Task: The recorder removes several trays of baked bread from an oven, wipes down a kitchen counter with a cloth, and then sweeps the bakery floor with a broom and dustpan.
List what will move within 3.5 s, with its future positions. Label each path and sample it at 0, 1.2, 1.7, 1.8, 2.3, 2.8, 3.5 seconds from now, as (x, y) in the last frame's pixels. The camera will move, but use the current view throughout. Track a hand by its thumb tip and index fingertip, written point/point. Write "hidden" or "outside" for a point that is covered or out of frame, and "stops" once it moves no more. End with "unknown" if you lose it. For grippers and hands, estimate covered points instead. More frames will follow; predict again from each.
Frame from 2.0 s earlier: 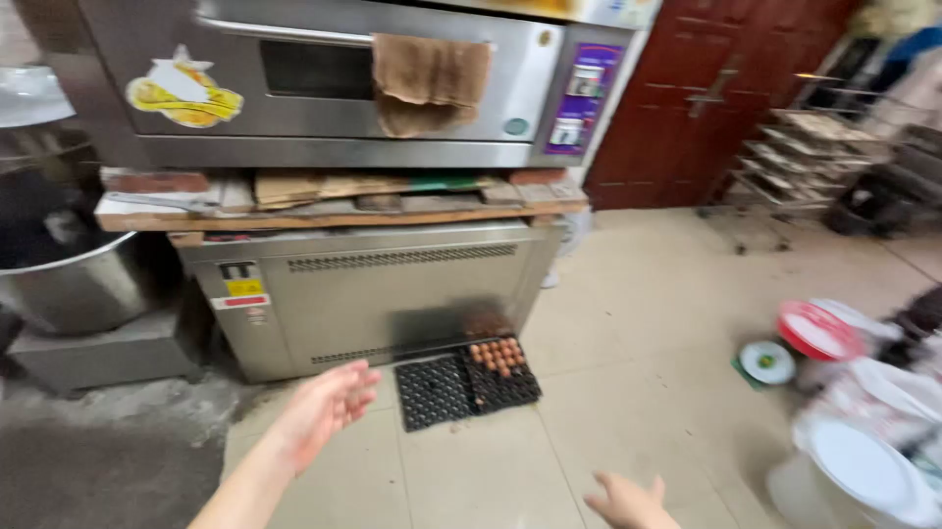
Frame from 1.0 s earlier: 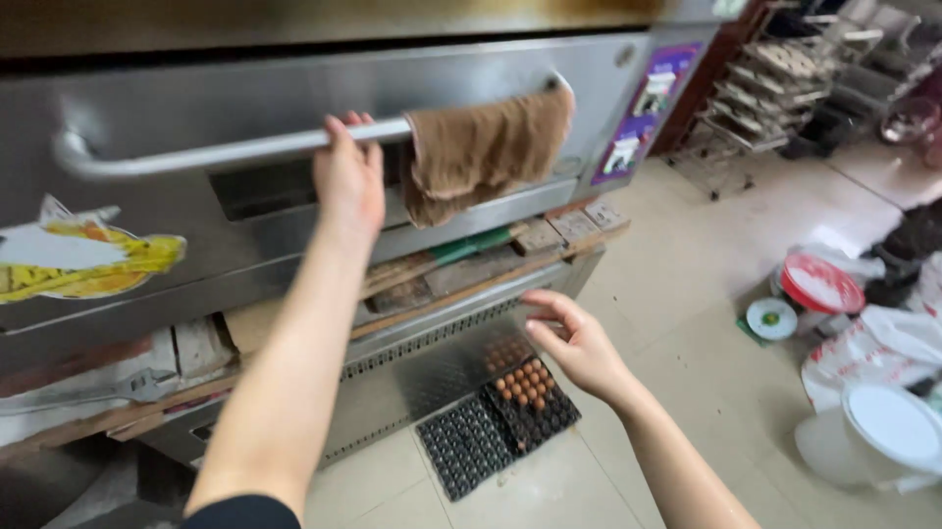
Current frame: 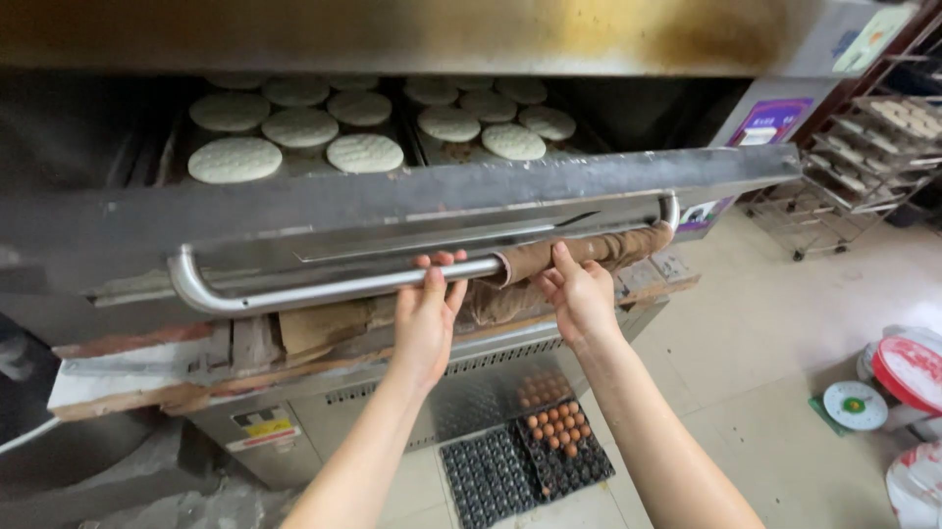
steel oven door with bar handle: (419, 217) (378, 185) (401, 184) stops
dark grey pot holder: hidden outside (487, 5) (511, 29) (570, 332) (547, 335) (359, 190)
red and black pliers: hidden hidden hidden (557, 92) (604, 230) (644, 347) (643, 376)
left hand: (435, 273)/(435, 263) (424, 152)/(418, 147) (425, 153)/(427, 155) (423, 166)/(431, 164) (517, 311)/(558, 312) (497, 301)/(548, 292) (315, 186)/(348, 157)
right hand: (562, 246)/(554, 249) outside unknown

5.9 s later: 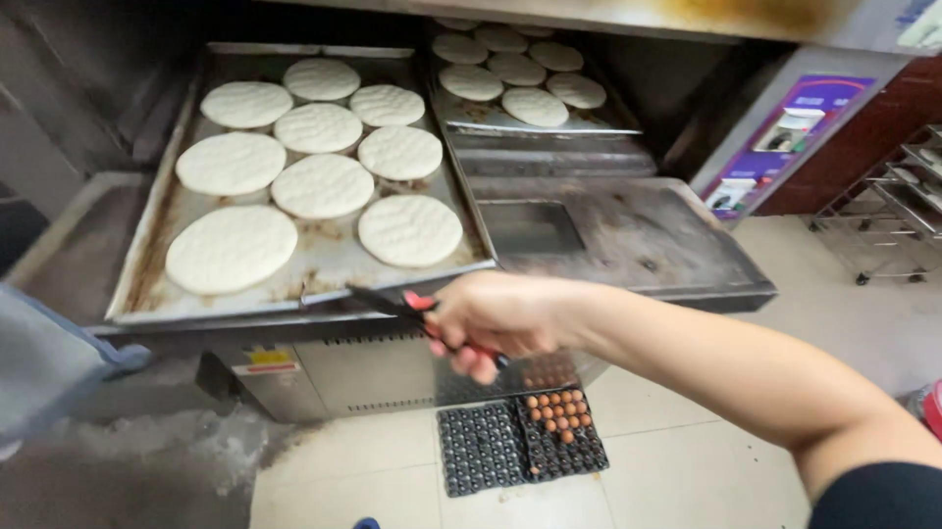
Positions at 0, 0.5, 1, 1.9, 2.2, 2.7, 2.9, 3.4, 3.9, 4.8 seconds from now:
dark grey pot holder: hidden hidden (185, 293) hidden hidden hidden outside outside (276, 459) (132, 370)
red and black pliers: (412, 309) (831, 428) (824, 324) (709, 297) (555, 230) (616, 215) (692, 288) (657, 403) (634, 438) (385, 323)
baking tray of flatbreads: (312, 176) (550, 392) (542, 334) (403, 366) (338, 328) (262, 284) (238, 270) (224, 289) (283, 294) (276, 200)
right hand: (443, 333)/(444, 335) (891, 487)/(861, 479) (867, 361)/(849, 359) (747, 326)/(735, 321) (585, 253)/(575, 245) (645, 255)/(627, 255) (735, 345)/(706, 334) (733, 459)/(683, 453) (705, 494)/(664, 488) (405, 341)/(397, 334)

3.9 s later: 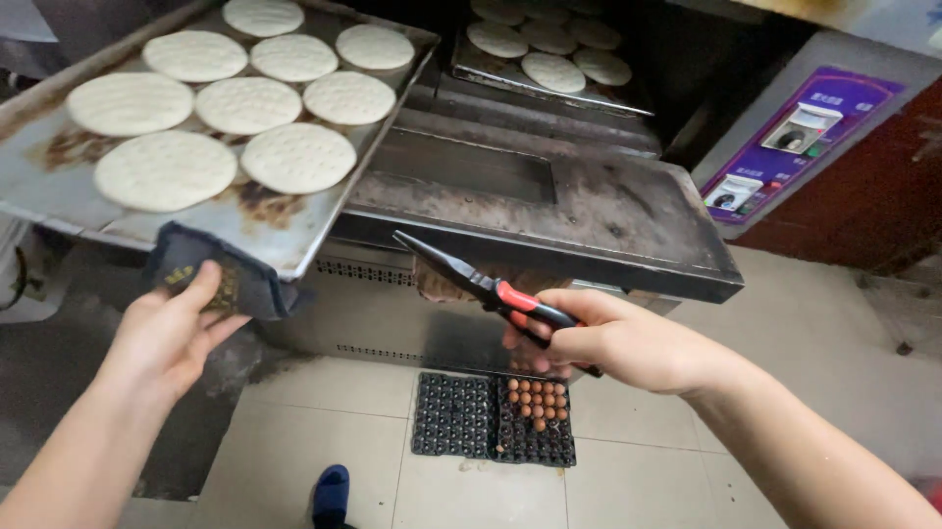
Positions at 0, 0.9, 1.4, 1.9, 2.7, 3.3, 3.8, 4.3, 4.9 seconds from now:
dark grey pot holder: (218, 276) (104, 140) (166, 145) (223, 134) (242, 177) (291, 178) (389, 92) (416, 154) (317, 218)
red and black pliers: (497, 294) (325, 176) (368, 77) (503, 95) (546, 106) (539, 159) outside outside outside
baking tray of flatbreads: (235, 115) outside outside (389, 10) stops
baking tray of flatbreads: (548, 47) (548, 47) (548, 47) (548, 47) (540, 41) (521, 77) (584, 246) (638, 280) (587, 274)
left hand: (202, 271)/(215, 270) (61, 117)/(81, 88) (133, 130)/(149, 113) (194, 111)/(220, 102) (210, 147)/(242, 146) (258, 146)/(286, 143) (389, 76)/(403, 61) (424, 147)/(413, 130) (329, 205)/(311, 199)
right hand: (543, 347)/(516, 345) (338, 194)/(335, 189) (367, 64)/(372, 67) (500, 105)/(506, 109) (542, 111)/(545, 114) (546, 184)/(548, 188) outside outside outside

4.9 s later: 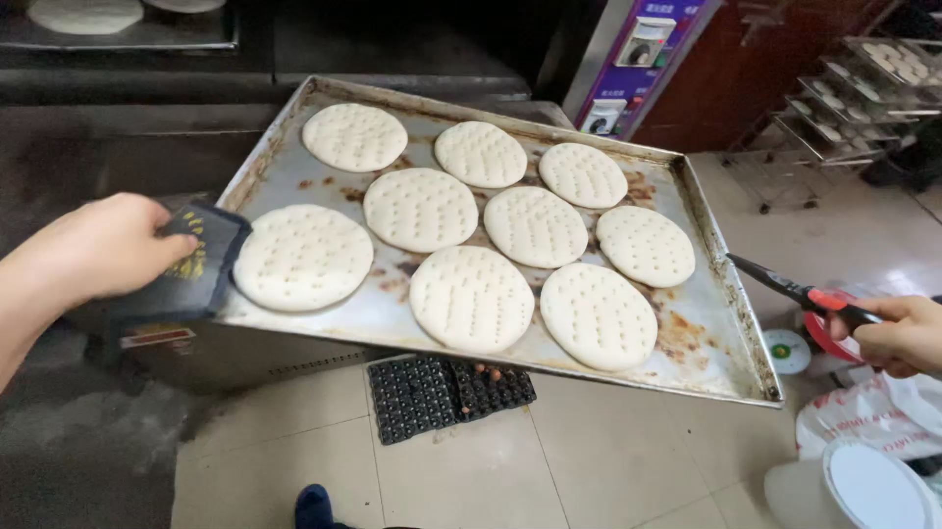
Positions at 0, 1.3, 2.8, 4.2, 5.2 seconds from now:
steel oven door with bar handle: (169, 169) (169, 169) (169, 169) (225, 50) (186, 29)
dark grey pot holder: (184, 264) (474, 349) (91, 367) (122, 62) outside
red and black pliers: (817, 300) (596, 216) (423, 61) (467, 310) (375, 193)
baking tray of flatbreads: (500, 235) (344, 182) outside hidden hidden
left hand: (192, 247)/(168, 245) (446, 343)/(453, 331) (15, 382)/(41, 348) (31, 48)/outside outside
right hand: (860, 345)/(839, 334) (662, 261)/(621, 252) (434, 72)/(429, 64) (523, 412)/(471, 370) (401, 273)/(380, 248)

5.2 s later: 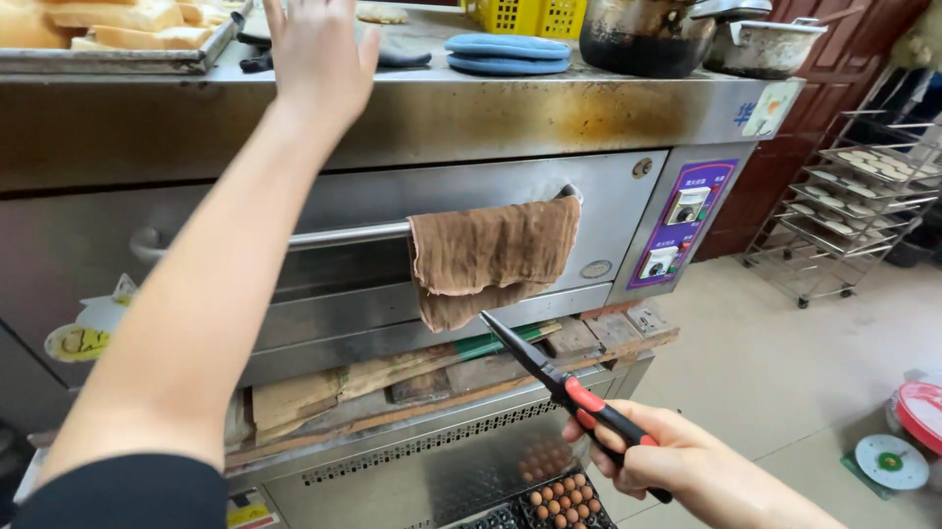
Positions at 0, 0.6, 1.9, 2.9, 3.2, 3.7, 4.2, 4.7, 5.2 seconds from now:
dark grey pot holder: (375, 53) (348, 39) hidden hidden hidden hidden hidden hidden hidden
red and black pliers: (571, 391) (401, 4) hidden hidden hidden hidden hidden hidden hidden
left hand: (373, 32)/(355, 3) (398, 197)/(394, 151) outside outside outside outside unknown
right hand: (621, 467)/(579, 439) (399, 35)/(421, 50) outside outside outside unknown

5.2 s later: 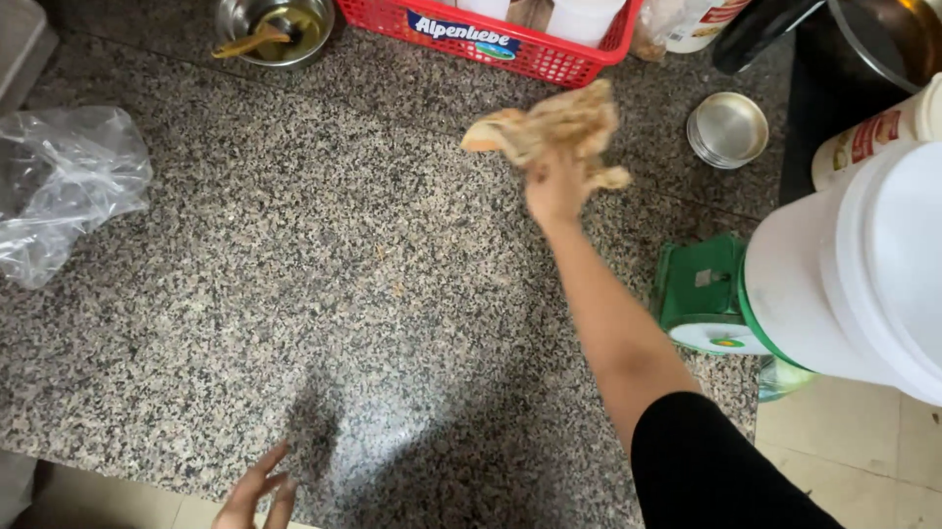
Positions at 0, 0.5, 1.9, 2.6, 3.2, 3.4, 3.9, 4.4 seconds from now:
orange checked cloth: (556, 132) (419, 319) (430, 309) (449, 318) (449, 318) (420, 318) (406, 354) (406, 354)
green kitchen scale: (709, 306) (709, 306) (631, 121) stops
white lidded plastic bucket: (857, 279) (857, 279) (758, 9) outside stops
clear plastic bag: (66, 184) (66, 184) (66, 184) (66, 184) (34, 171) outside (56, 343) (112, 379)
left hand: (288, 481)/(278, 445) (422, 383)/(408, 309) (472, 370)/(429, 274) (369, 343)/(364, 312) (30, 209)/(38, 202) outside outside outside
right hand: (528, 168)/(544, 144) (441, 349)/(454, 304) (601, 114)/(705, 124) (533, 319)/(573, 302) (411, 381)/(424, 359) (317, 385)/(329, 362) (193, 341)/(205, 331) (155, 325)/(167, 348)

